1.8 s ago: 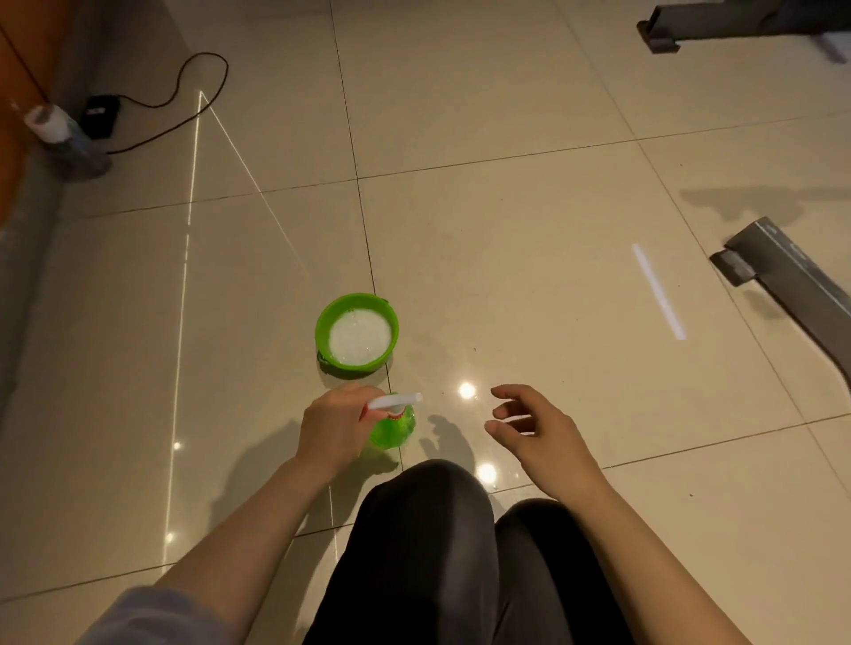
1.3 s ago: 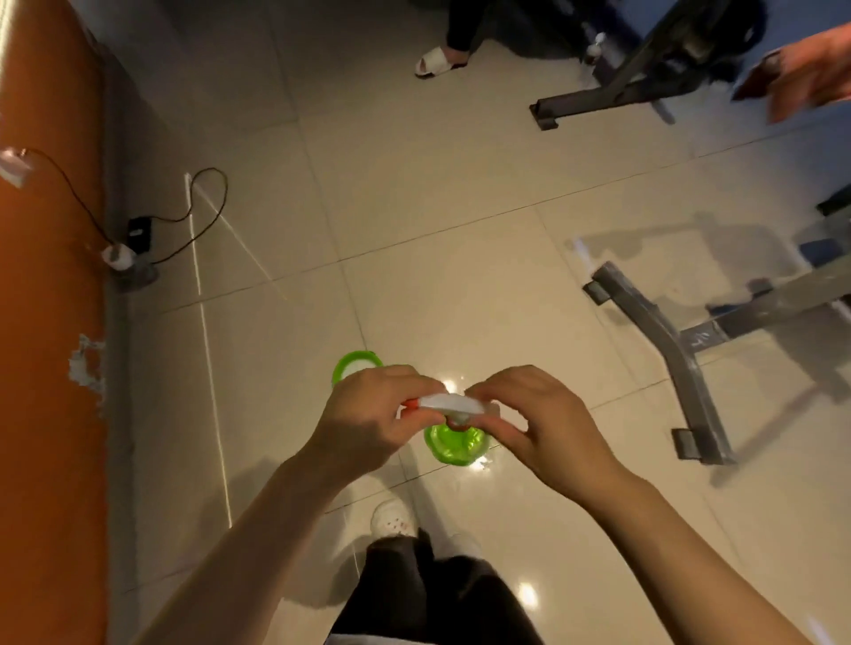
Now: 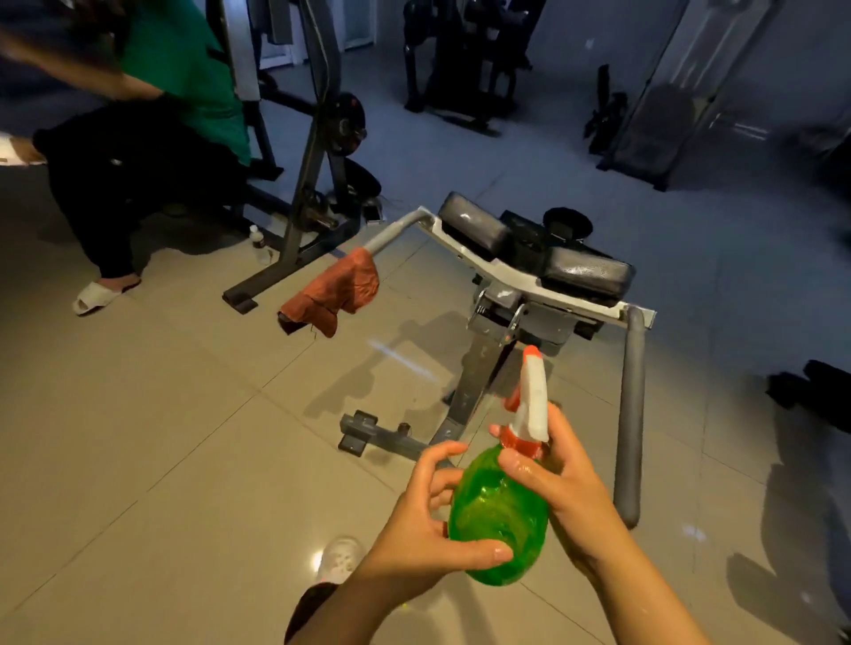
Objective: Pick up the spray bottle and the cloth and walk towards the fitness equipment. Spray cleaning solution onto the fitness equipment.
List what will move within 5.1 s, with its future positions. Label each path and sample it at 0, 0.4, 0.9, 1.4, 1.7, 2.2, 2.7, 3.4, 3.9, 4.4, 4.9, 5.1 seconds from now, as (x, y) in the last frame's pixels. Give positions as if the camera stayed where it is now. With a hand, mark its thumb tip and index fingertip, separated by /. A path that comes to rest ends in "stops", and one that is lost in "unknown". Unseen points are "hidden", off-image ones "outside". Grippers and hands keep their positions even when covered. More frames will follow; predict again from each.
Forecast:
green spray bottle: (504, 492) (440, 372) (439, 356) (418, 353) (407, 341) (416, 305) (512, 346) (537, 477) (528, 550) (454, 464) (414, 442) (421, 420)
reddish-brown cloth: (334, 291) (334, 291) (334, 291) (353, 288) (331, 301) (302, 337) (391, 366) (416, 401) (442, 429) (381, 389) (295, 395) (300, 390)
left hand: (508, 563)/(473, 453) (432, 409)/(440, 353) (392, 314)/(384, 293) (327, 287)/(326, 266) (302, 292)/(309, 284) (281, 315)/(292, 302) (374, 336)/(391, 323) (411, 366)/(425, 364) (440, 393)/(457, 397) (372, 358)/(386, 354) (280, 361)/(294, 353) (284, 358)/(298, 350)
right hand: (498, 471)/(503, 395) (440, 319)/(455, 328) (455, 303)/(457, 329) (425, 314)/(430, 312) (406, 300)/(417, 301) (419, 265)/(423, 269) (530, 304)/(532, 306) (566, 430)/(564, 437) (570, 504)/(566, 509) (456, 415)/(462, 414) (422, 394)/(420, 404) (425, 374)/(427, 378)

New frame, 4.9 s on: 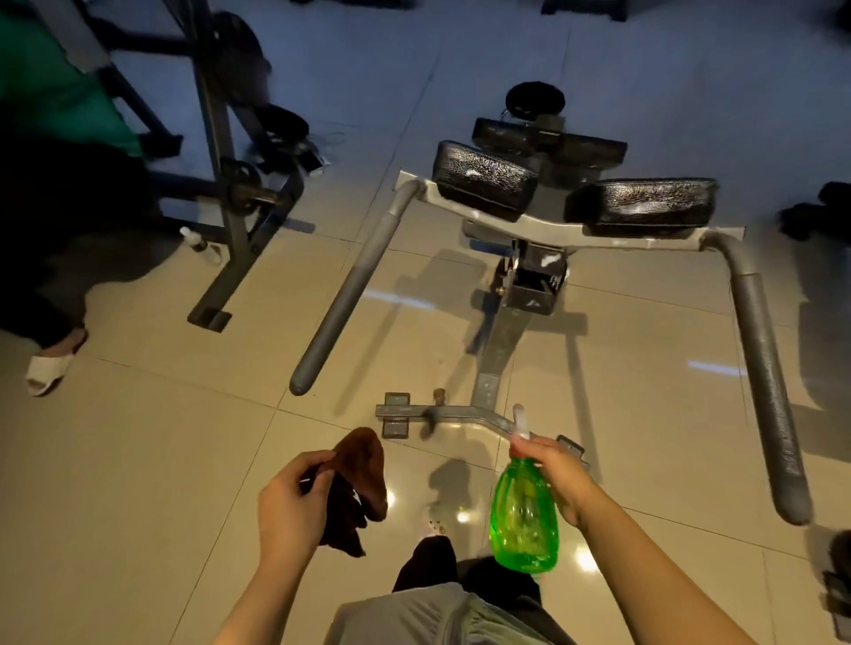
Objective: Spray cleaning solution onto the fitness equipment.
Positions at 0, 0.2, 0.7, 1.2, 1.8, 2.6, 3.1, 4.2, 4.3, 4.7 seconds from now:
green spray bottle: (523, 503) (520, 474) (535, 491) (582, 560) (508, 515) (597, 435) outside outside outside outside
reddish-brown cloth: (355, 488) (357, 481) (352, 490) (382, 461) (334, 476) (426, 422) (599, 506) outside outside outside
left hand: (326, 471)/(339, 456) (329, 466)/(342, 451) (327, 474)/(339, 459) (355, 445)/(367, 431) (315, 459)/(326, 445) (413, 398)/(424, 387) (570, 466)/(592, 465) outside outside outside
right hand: (507, 439)/(506, 447) (504, 416)/(503, 412) (519, 433)/(517, 439) (559, 488)/(567, 502) (465, 455)/(470, 464) (626, 385)/(630, 361) (783, 610)/(767, 585) outside outside outside

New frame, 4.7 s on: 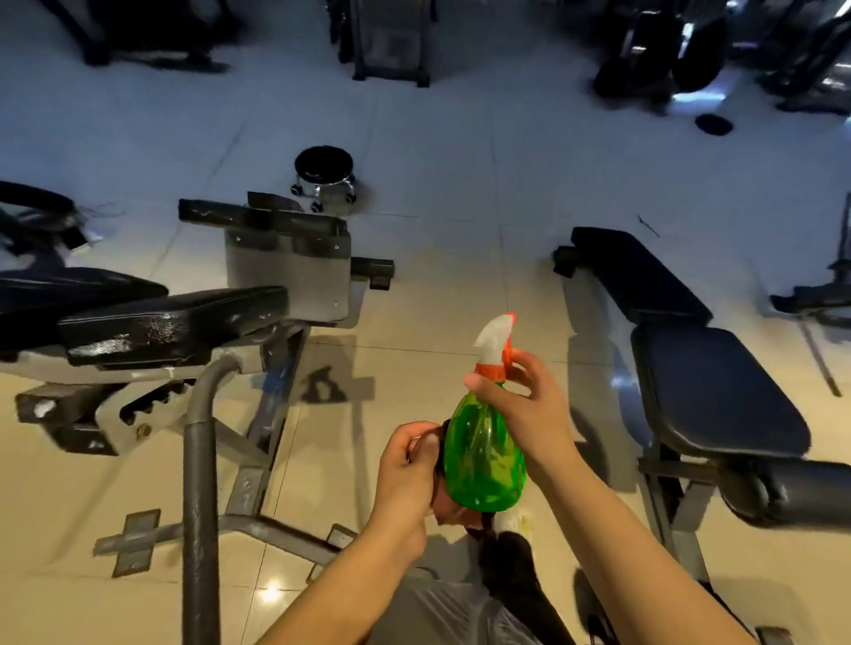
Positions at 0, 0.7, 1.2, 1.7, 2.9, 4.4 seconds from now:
green spray bottle: (485, 436) (464, 259) (371, 193) (301, 166) (309, 149) (269, 183)
reddish-brown cloth: (452, 503) (400, 290) (307, 203) (272, 181) (387, 160) (354, 176)
left hand: (430, 435)/(443, 429) (375, 284)/(377, 273) (285, 208)/(284, 192) (258, 190)/(252, 179) (396, 169)/(390, 163) (357, 188)/(349, 181)
right hand: (468, 372)/(496, 348) (435, 236)/(421, 235) (340, 181)/(341, 192) (272, 163)/(268, 167) (300, 152)/(289, 160) (250, 192)/(247, 199)

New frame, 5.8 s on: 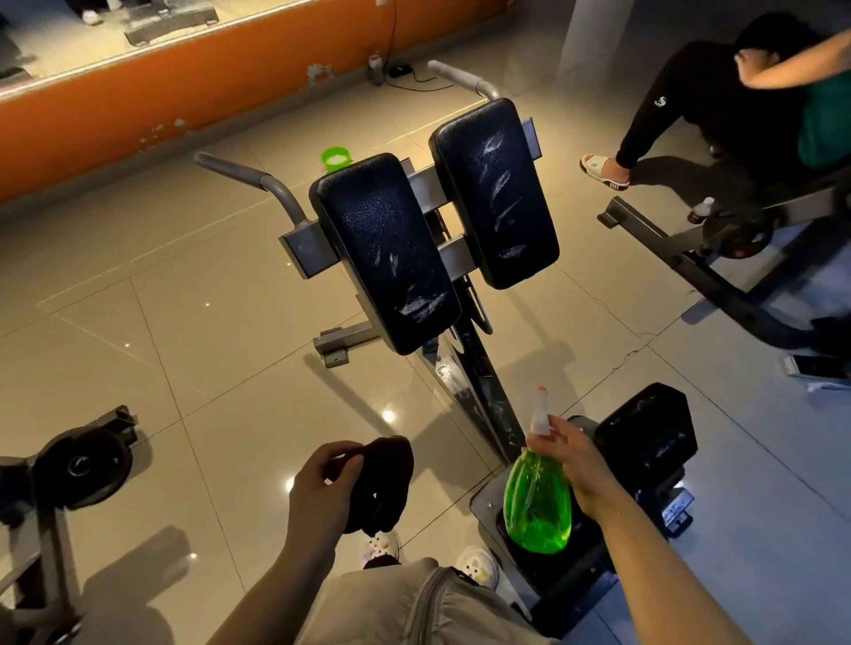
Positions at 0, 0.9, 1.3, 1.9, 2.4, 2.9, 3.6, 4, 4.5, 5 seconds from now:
green spray bottle: (539, 487) (535, 421) (537, 475) outside outside outside outside outside outside outside
reddish-brown cloth: (380, 485) (388, 489) (384, 529) (376, 599) (352, 641) outside outside outside outside outside
left hand: (358, 457)/(364, 447) (362, 461)/(368, 452) (357, 502)/(365, 491) (356, 566)/(364, 559) (340, 606)/(346, 594) outside outside outside outside outside
right hand: (523, 440)/(528, 420) (522, 374)/(522, 358) (532, 423)/(530, 405) outside outside outside outside outside outside outside

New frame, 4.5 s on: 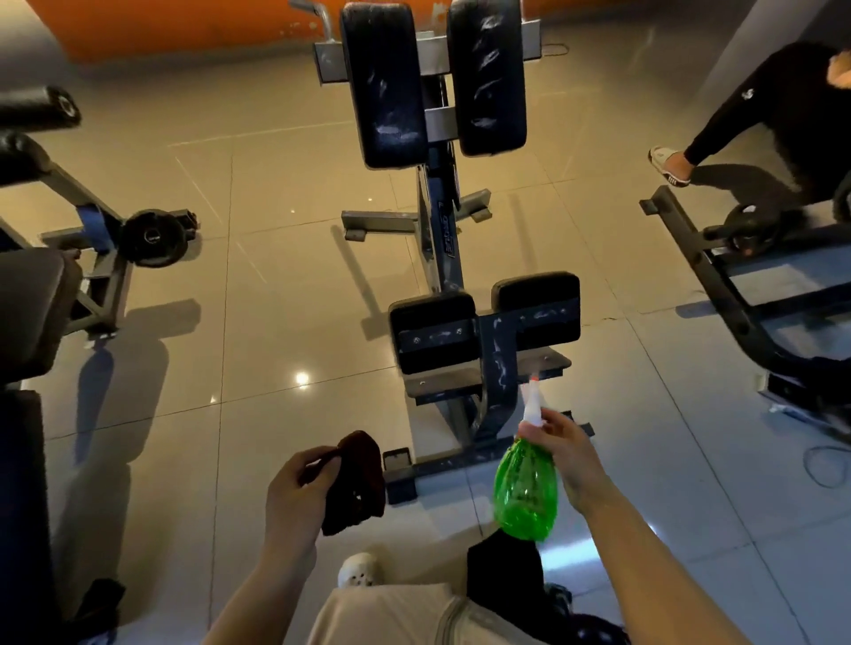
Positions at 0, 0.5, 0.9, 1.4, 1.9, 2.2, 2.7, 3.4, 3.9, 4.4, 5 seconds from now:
green spray bottle: (527, 476) (621, 399) (675, 437) (681, 507) (676, 494) (654, 431) (664, 308) (830, 288) outside outside outside
reddish-brown cloth: (355, 481) (521, 394) (537, 368) (539, 397) (538, 384) (533, 389) (623, 255) hidden hidden outside outside
left hand: (338, 462)/(340, 449) (493, 387)/(499, 377) (513, 356)/(521, 346) (520, 382)/(524, 374) (519, 367)/(525, 356) (512, 370)/(516, 360) (665, 301)/(648, 280) (801, 271)/(772, 273) outside/(850, 279) outside outside
right hand: (519, 430)/(524, 415) (602, 366)/(604, 345) (655, 383)/(641, 393) (646, 450)/(645, 460) (641, 437)/(637, 443) (639, 394)/(641, 373) (650, 266)/(684, 224) (817, 248)/(807, 195) outside outside outside

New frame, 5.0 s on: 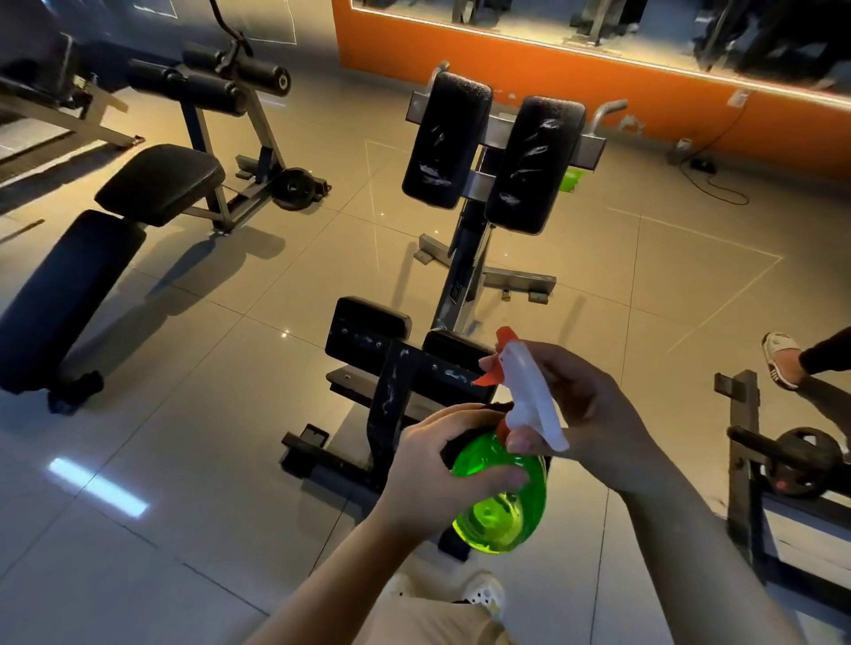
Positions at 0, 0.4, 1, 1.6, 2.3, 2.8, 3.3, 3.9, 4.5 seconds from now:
green spray bottle: (503, 468) (505, 436) (559, 428) (637, 297) (630, 448) (610, 500) (603, 413) (555, 309) (539, 310)
reddish-brown cloth: (512, 435) (465, 403) (521, 382) (562, 367) (510, 466) (492, 524) (511, 428) (507, 294) (493, 296)
left hand: (529, 472)/(511, 419) (542, 522)/(486, 418) (606, 463)/(534, 422) (563, 359)/(531, 354) (497, 463)/(492, 449) (469, 526)/(463, 512) (492, 426)/(496, 412) (485, 306)/(495, 283) (477, 306)/(478, 289)
right hand: (505, 436)/(495, 346) (483, 391)/(523, 311) (539, 382)/(532, 356) (629, 255)/(615, 240) (585, 418)/(562, 403) (555, 476)/(540, 461) (586, 380)/(561, 360) (526, 296)/(516, 293) (509, 299)/(506, 307)

